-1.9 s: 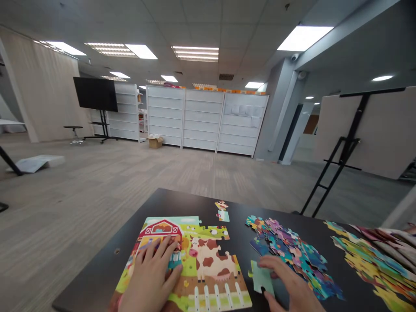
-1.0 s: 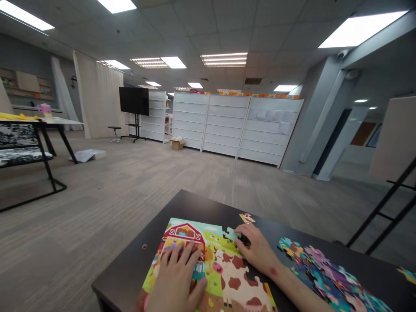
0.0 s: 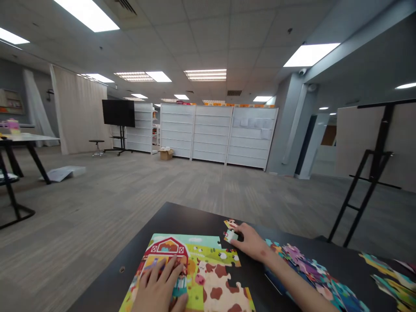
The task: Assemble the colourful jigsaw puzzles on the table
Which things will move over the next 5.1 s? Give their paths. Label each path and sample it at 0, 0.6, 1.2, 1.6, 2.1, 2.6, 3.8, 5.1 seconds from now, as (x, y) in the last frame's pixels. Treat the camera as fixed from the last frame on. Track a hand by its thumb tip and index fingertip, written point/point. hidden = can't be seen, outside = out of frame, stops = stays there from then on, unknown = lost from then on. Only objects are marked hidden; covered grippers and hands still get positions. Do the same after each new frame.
sky and tractor corner puzzle piece: (231, 236) (228, 239) (226, 244) stops
cow-patterned puzzle piece: (230, 224) (230, 224) (230, 224) (232, 221) (248, 280) (241, 268) (235, 273) (233, 272)
right hand: (234, 238)/(233, 235) (232, 233)/(224, 230) (227, 241)/(221, 244) (230, 218)/(231, 214) (240, 262)/(242, 263) (242, 261)/(237, 253) (236, 273)/(234, 274) (238, 282)/(238, 246)

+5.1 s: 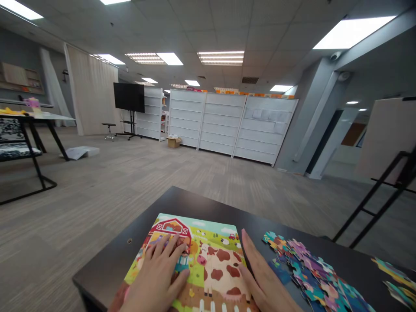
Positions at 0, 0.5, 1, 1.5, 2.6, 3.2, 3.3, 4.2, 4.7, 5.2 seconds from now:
farm jigsaw puzzle: (193, 262) (193, 262) (193, 262) (200, 263) (214, 285) (189, 253) (186, 249) (186, 223) stops
pile of blue and purple puzzle pieces: (311, 272) (311, 272) (311, 272) (311, 272) (311, 272) (311, 272) (311, 272) (311, 272) (300, 282) (287, 285)
left hand: (184, 268)/(187, 246) (127, 218)/(137, 215) (204, 266)/(209, 254) (199, 247)/(196, 237) (207, 267)/(206, 250) (209, 244)/(189, 227) (206, 239)/(186, 224) (268, 242)/(264, 226) outside/(295, 260) (283, 311)/(292, 274)
right hand: (239, 268)/(241, 236) (230, 282)/(228, 248) unknown

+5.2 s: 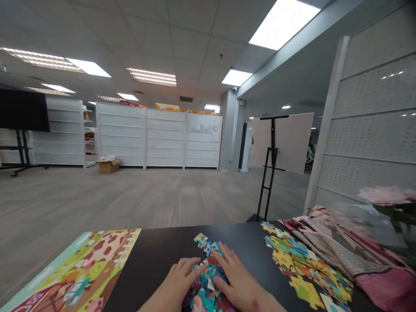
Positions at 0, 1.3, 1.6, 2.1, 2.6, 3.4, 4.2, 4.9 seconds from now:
pile of blue and purple puzzle pieces: (208, 282) (199, 287) (203, 287) (206, 285) (204, 270) (207, 264) stops
teal and white edge puzzle piece: hidden hidden hidden hidden (195, 242) (195, 243) (182, 259) outside
purple, teal and white puzzle piece: hidden hidden hidden hidden hidden (221, 271) (193, 293) (201, 295)
left hand: outside/(208, 269) outside/(208, 268) outside/(202, 259) outside/(209, 267) (184, 309)/(189, 264) (194, 258)/(198, 247) (176, 266)/(182, 250) outside
right hand: (214, 279)/(211, 249) (198, 279)/(189, 256) outside/(201, 288) (213, 287)/(206, 254) (222, 252)/(218, 255) (227, 261)/(220, 268) (199, 281)/(195, 294) (206, 284)/(206, 292)

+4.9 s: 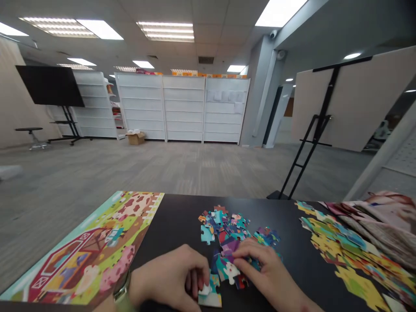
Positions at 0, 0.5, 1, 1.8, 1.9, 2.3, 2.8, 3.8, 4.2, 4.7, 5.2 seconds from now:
teal and white edge puzzle piece: (209, 293) (212, 299) (213, 303) (223, 310) (223, 310) (223, 310) (223, 310) (223, 310) hidden hidden hidden
purple, teal and white puzzle piece: (228, 270) (206, 273) (194, 295) (201, 301) (202, 302) (198, 308) (203, 309) (199, 304) stops
dark purple puzzle piece: hidden hidden hidden hidden hidden hidden hidden (189, 270) (182, 266) (176, 261) (178, 269)
pink-purple patterned puzzle piece: hidden hidden hidden (232, 252) (232, 252) (233, 256) (234, 259) (232, 257) (207, 266) (191, 259) (191, 250)
left hand: outside/(200, 292) (201, 277)/(214, 265) (190, 299)/(194, 285) (203, 311)/(210, 279) outside/(212, 289) outside/(213, 306) outside/(221, 307) (193, 261)/(191, 255) (186, 257)/(188, 250) (180, 252)/(179, 248) (179, 261)/(173, 258)
right hand: (234, 260)/(233, 268) (226, 296)/(216, 278) outside (245, 252)/(232, 248) (247, 249)/(235, 243) (238, 266)/(229, 252) (243, 266)/(231, 254) (240, 261)/(230, 251) (215, 258)/(205, 254) (200, 269)/(189, 257) (202, 257)/(190, 257)

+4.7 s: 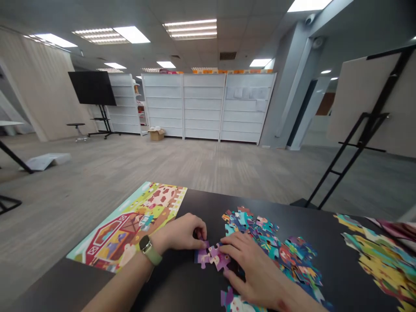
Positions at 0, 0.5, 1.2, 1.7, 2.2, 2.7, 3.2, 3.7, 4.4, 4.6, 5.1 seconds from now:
dark purple puzzle piece: (203, 256) (205, 264) (214, 269) (215, 268) (216, 269) (216, 271) (230, 272) (230, 272) (230, 272) (230, 272) hidden
pink-purple patterned puzzle piece: (220, 257) (219, 248) (218, 250) (218, 248) (216, 248) (217, 245) (209, 241) (212, 242) (210, 240) (205, 238) (192, 225)
teal and pink puzzle piece: hidden hidden hidden hidden hidden hidden hidden hidden (283, 236) (266, 237) (204, 261)
left hand: (207, 248)/(205, 244) (207, 256)/(200, 252) (216, 253)/(222, 241) (215, 249)/(217, 241) (212, 244)/(215, 239) (219, 241)/(216, 234) (211, 239)/(211, 235) (210, 235)/(212, 236) (206, 256)/(215, 233) (206, 243)/(209, 229) (194, 225)/(197, 217)
right hand: (229, 269)/(217, 255) (230, 257)/(218, 255) (234, 253)/(216, 255) (224, 274)/(221, 265) (227, 276)/(225, 273) (227, 279)/(222, 267) (274, 244)/(260, 244) (281, 249)/(270, 227) (282, 243)/(277, 230) (268, 249)/(259, 227) (203, 281)/(200, 255)

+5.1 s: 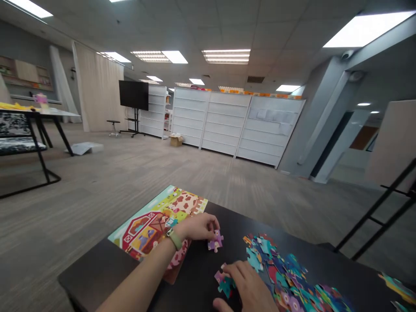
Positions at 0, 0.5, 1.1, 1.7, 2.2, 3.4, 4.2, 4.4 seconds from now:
dark purple puzzle piece: hidden hidden (253, 306) (255, 292) (262, 294) (282, 306) stops
pink-purple patterned puzzle piece: (215, 240) (219, 255) (222, 265) (221, 262) (227, 267) (238, 266) (246, 269) (246, 276)
teal and pink puzzle piece: (225, 282) (224, 281) (225, 285) (226, 285) (231, 291) (231, 282) (243, 289) (246, 294)
left hand: (217, 241)/(219, 233) (221, 254)/(224, 247) (222, 263)/(226, 255) (221, 269)/(224, 253) (228, 273)/(227, 256) (234, 276)/(237, 258) (246, 277)/(251, 269) (254, 287)/(258, 279)
right hand: (224, 304)/(221, 274) (233, 291)/(228, 285) outside/(249, 287) (265, 302)/(248, 282) (265, 309)/(252, 285) (283, 302)/(266, 261) (298, 281)/(293, 272) (295, 278)/(288, 262)

